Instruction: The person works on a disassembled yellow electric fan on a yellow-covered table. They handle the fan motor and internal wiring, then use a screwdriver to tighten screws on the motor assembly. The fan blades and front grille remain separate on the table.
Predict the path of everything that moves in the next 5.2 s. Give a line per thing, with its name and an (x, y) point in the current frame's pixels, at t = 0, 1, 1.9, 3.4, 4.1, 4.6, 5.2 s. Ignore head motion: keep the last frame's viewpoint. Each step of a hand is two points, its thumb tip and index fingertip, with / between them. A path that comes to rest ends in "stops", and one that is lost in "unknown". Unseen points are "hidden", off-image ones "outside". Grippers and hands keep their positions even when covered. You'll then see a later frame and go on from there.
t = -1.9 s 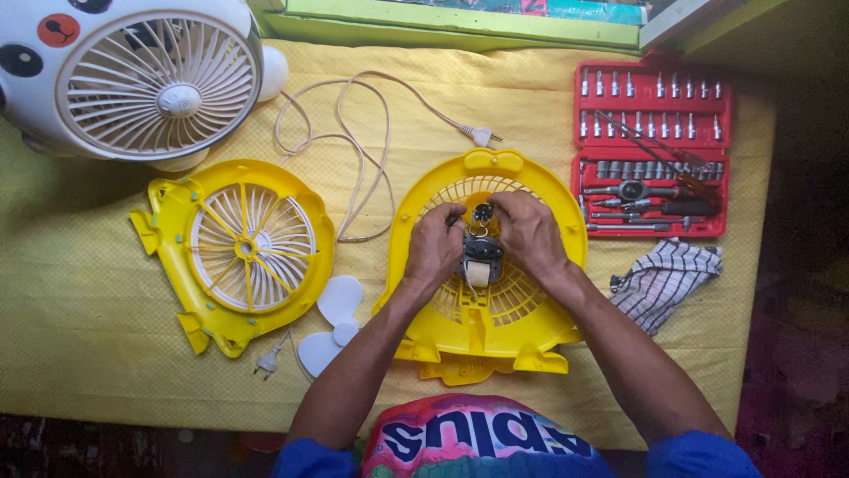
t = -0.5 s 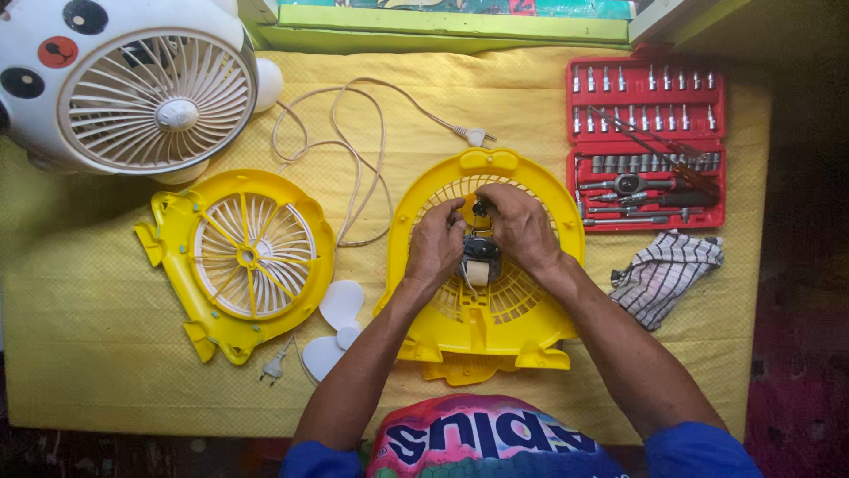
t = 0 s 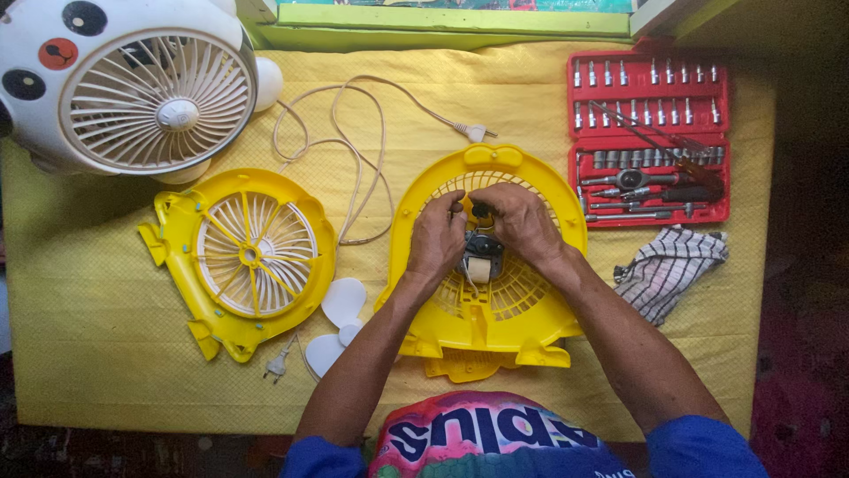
left hand: (461, 213)/(460, 193) (449, 225)/(457, 192) (449, 224)/(457, 188) (468, 202)/(471, 191) (468, 205)/(465, 203) (469, 200)/(464, 199) (465, 188)/(465, 181)
right hand: (484, 212)/(474, 192) (491, 200)/(480, 181) (494, 200)/(474, 186) (485, 213)/(483, 190) (507, 208)/(503, 191) (498, 206)/(492, 192) (492, 199)/(479, 180)

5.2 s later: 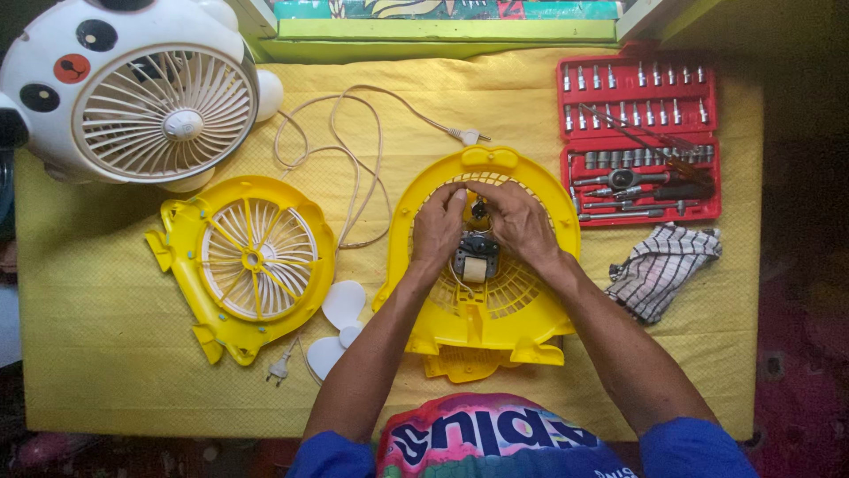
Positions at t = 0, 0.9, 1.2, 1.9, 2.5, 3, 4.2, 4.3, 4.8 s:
left hand: (462, 192)/(462, 186) (454, 218)/(454, 188) stops
right hand: (488, 202)/(475, 183) (493, 206)/(490, 192) (493, 201)/(489, 192) (495, 201)/(491, 194) (490, 212)/(477, 193) (479, 214)/(476, 204) stops

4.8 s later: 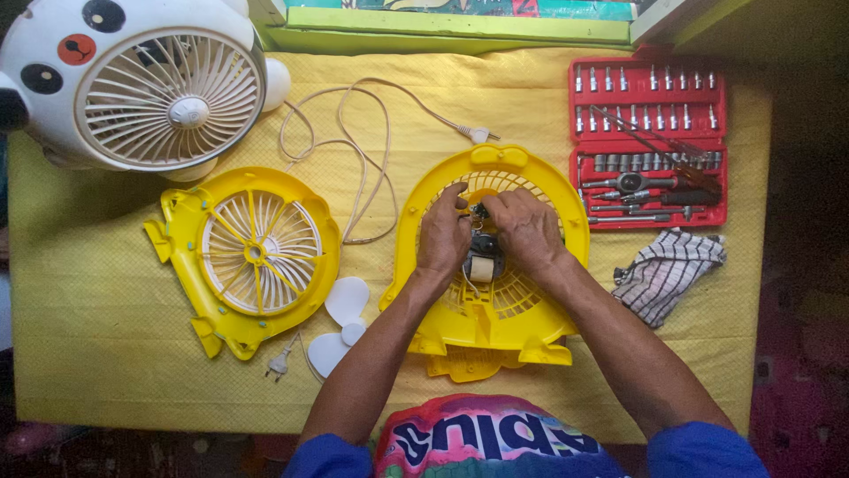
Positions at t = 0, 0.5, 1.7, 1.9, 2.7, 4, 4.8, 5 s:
left hand: (463, 218)/(462, 186) (465, 217)/(462, 186) (460, 224)/(458, 189) (458, 241)/(455, 194) (456, 251)/(453, 199) (453, 243)/(449, 198) (452, 235)/(445, 194) (451, 234)/(444, 194)
right hand: (500, 217)/(488, 205) (498, 222)/(486, 201) (501, 215)/(490, 207) (502, 216)/(491, 207) (500, 216)/(490, 208) (500, 214)/(490, 208) (502, 216)/(493, 200) (495, 262)/(503, 223)

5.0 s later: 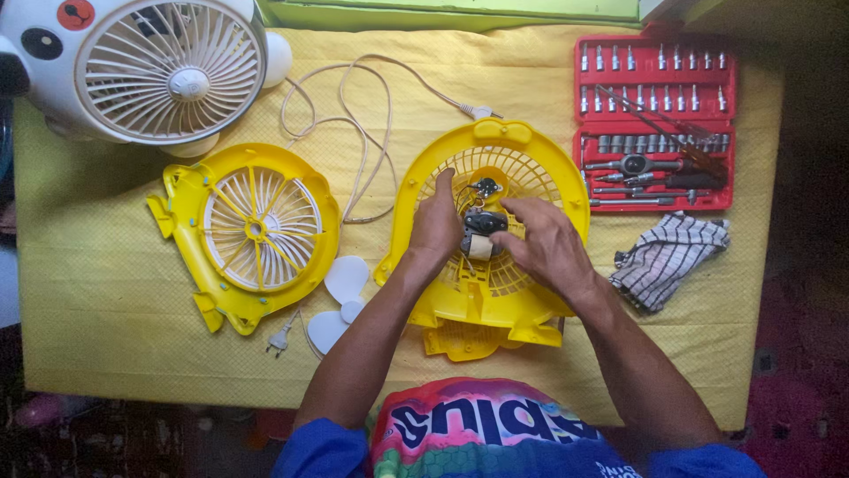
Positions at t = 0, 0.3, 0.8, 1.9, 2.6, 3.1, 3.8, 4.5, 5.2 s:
left hand: (453, 212)/(447, 171) (452, 212)/(446, 171) (455, 214)/(450, 173) (452, 207)/(449, 169) (456, 205)/(455, 169) (462, 203)/(459, 169) (464, 200)/(455, 167) (458, 200)/(446, 170) (459, 190)/(457, 185)
right hand: (497, 237)/(505, 198) (491, 272)/(492, 209) (488, 265)/(486, 211) (490, 264)/(487, 212) (489, 263)/(484, 212) (486, 264)/(483, 214) (486, 256)/(488, 210) (484, 264)/(481, 217) (485, 267)/(483, 209)

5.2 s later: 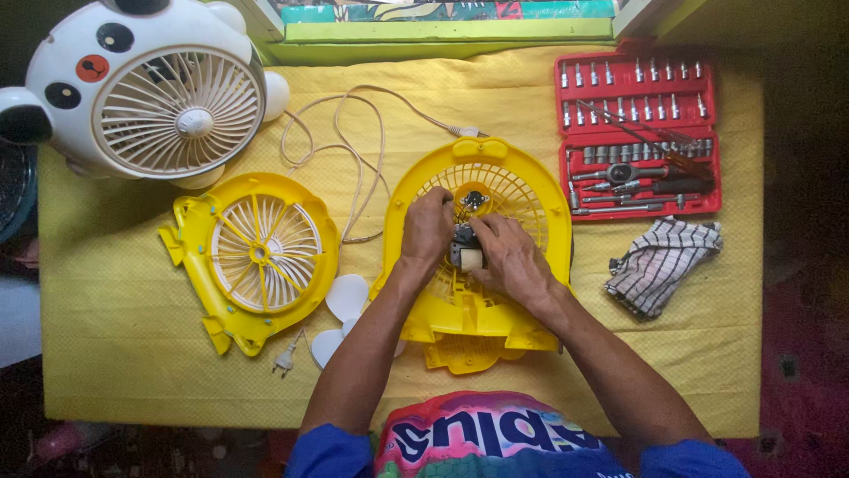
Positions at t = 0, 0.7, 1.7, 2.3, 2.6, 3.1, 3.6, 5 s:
yellow fan rear housing: (476, 244) (477, 243) (477, 238) (477, 238) (477, 239) (477, 237) (472, 234) (475, 265)
left hand: (449, 203)/(447, 199) (468, 203)/(458, 195) (452, 199)/(452, 187) (453, 195)/(451, 184) (455, 196)/(454, 185) (456, 195)/(454, 185) (457, 198)/(449, 177) (429, 295)/(413, 269)
right hand: (477, 276)/(472, 220) (479, 268)/(477, 220) (498, 200)/(486, 182) (497, 202)/(487, 185) (495, 206)/(486, 191) (493, 202)/(489, 185) (562, 196)/(556, 179) (617, 272)/(612, 258)

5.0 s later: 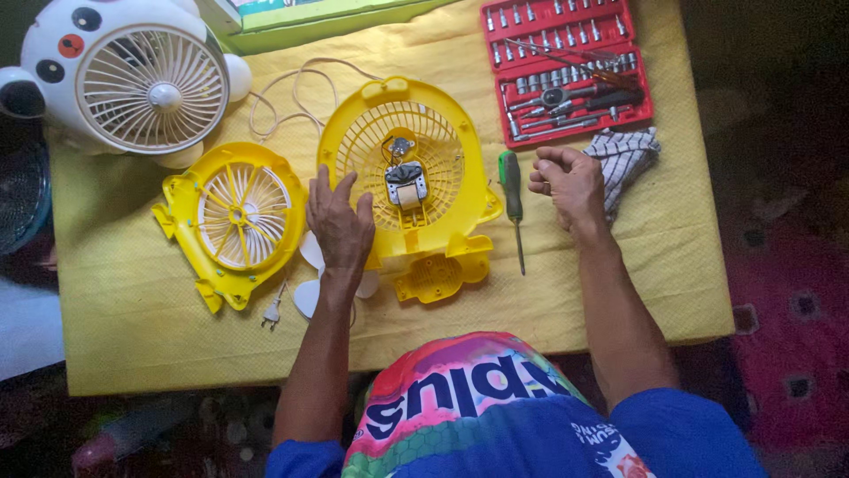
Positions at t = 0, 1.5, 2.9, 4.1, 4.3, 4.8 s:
small metal screw: hidden hidden hidden (528, 193) (519, 192) (519, 151)
left hand: (369, 197)/(353, 174) (529, 256)/(540, 241) (512, 233)/(499, 198) (536, 205)/(532, 166) (524, 200)/(520, 166) (478, 178)/(478, 162)
right hand: (539, 161)/(536, 153) (529, 214)/(530, 203) (520, 216)/(524, 211) (536, 196)/(533, 196) (525, 194)/(523, 193) (523, 154)/(521, 154)

